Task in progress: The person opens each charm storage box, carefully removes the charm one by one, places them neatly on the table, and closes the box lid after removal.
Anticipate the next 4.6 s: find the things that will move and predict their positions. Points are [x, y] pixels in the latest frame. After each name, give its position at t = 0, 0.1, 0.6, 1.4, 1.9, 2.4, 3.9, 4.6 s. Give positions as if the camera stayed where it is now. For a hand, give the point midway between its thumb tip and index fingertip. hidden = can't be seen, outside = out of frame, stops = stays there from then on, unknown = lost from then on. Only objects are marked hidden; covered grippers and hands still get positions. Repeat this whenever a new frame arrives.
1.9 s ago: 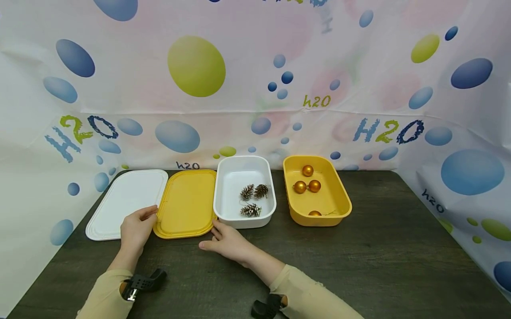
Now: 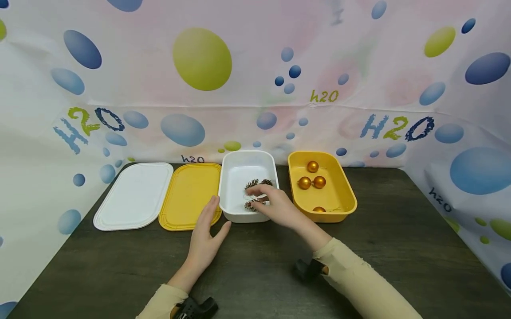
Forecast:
white-tipped pine cone: [251, 206] [251, 206] [251, 206] [253, 203] [252, 203] [252, 198] [244, 241] [245, 243]
right hand: [248, 199] [250, 198] [251, 202] [252, 204] [251, 204] [250, 201] [242, 242] [245, 232]

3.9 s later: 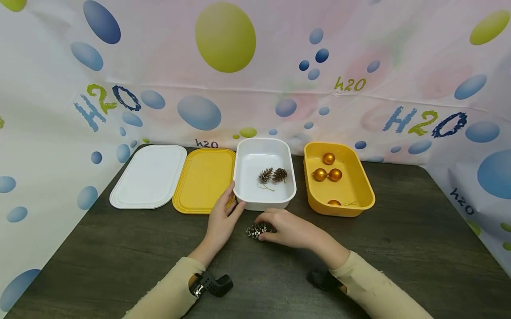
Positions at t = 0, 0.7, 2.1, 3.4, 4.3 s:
white-tipped pine cone: [266, 175] [266, 175] [264, 178] [286, 225] [285, 230]
right hand: [256, 232] [260, 223] [265, 176] [289, 227] [287, 231]

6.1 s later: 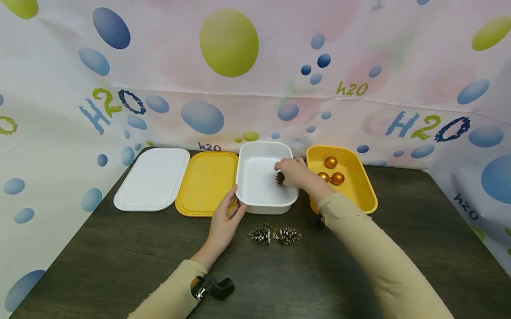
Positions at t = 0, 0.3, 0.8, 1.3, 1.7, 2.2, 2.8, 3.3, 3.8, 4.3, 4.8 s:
brown pine cone: [281, 178] [281, 178] [276, 177] [278, 180] [289, 197] [309, 220] [315, 233] stops
right hand: [279, 176] [280, 176] [274, 180] [276, 184] [288, 200] [305, 223] [311, 235] [310, 237] [315, 235] [357, 209] [370, 200]

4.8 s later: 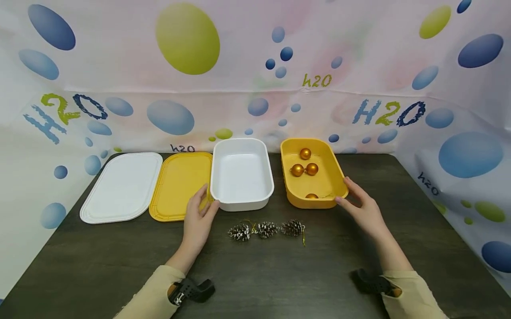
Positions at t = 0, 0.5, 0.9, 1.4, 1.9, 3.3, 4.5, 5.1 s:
gold ball ornament: [311, 197] [311, 197] [311, 197] [311, 197] [313, 196] [274, 207] [240, 246] [239, 246]
left hand: [211, 192] [244, 165] [293, 171] [321, 185] [317, 194] [278, 209] [244, 249] [243, 248]

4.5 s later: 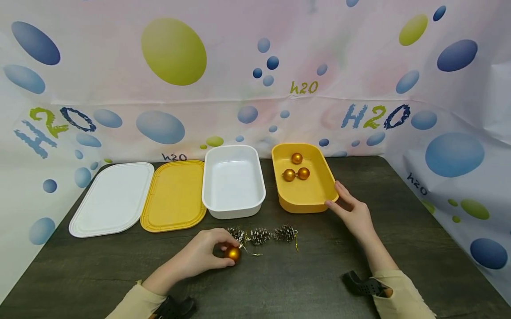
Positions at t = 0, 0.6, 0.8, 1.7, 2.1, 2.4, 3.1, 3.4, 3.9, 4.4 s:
gold ball ornament: [232, 253] [231, 254] [231, 254] [251, 253] stops
left hand: [237, 257] [236, 255] [235, 255] [239, 238] [255, 210] [276, 186] [297, 167] [295, 170] [293, 174] [291, 176]

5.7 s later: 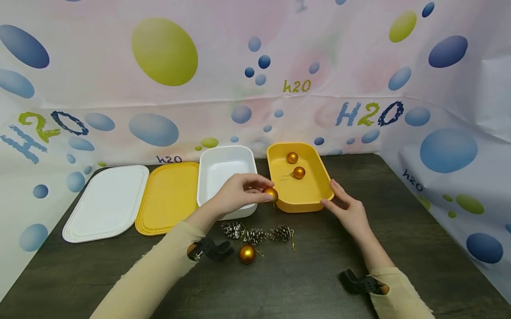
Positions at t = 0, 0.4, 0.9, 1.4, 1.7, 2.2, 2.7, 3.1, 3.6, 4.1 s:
gold ball ornament: [270, 195] [230, 226] [228, 245] [227, 249] [226, 248] [226, 250] stops
left hand: [272, 192] [231, 224] [228, 243] [228, 246] [227, 247] [227, 248] [227, 246] [224, 236] [234, 220] [269, 189]

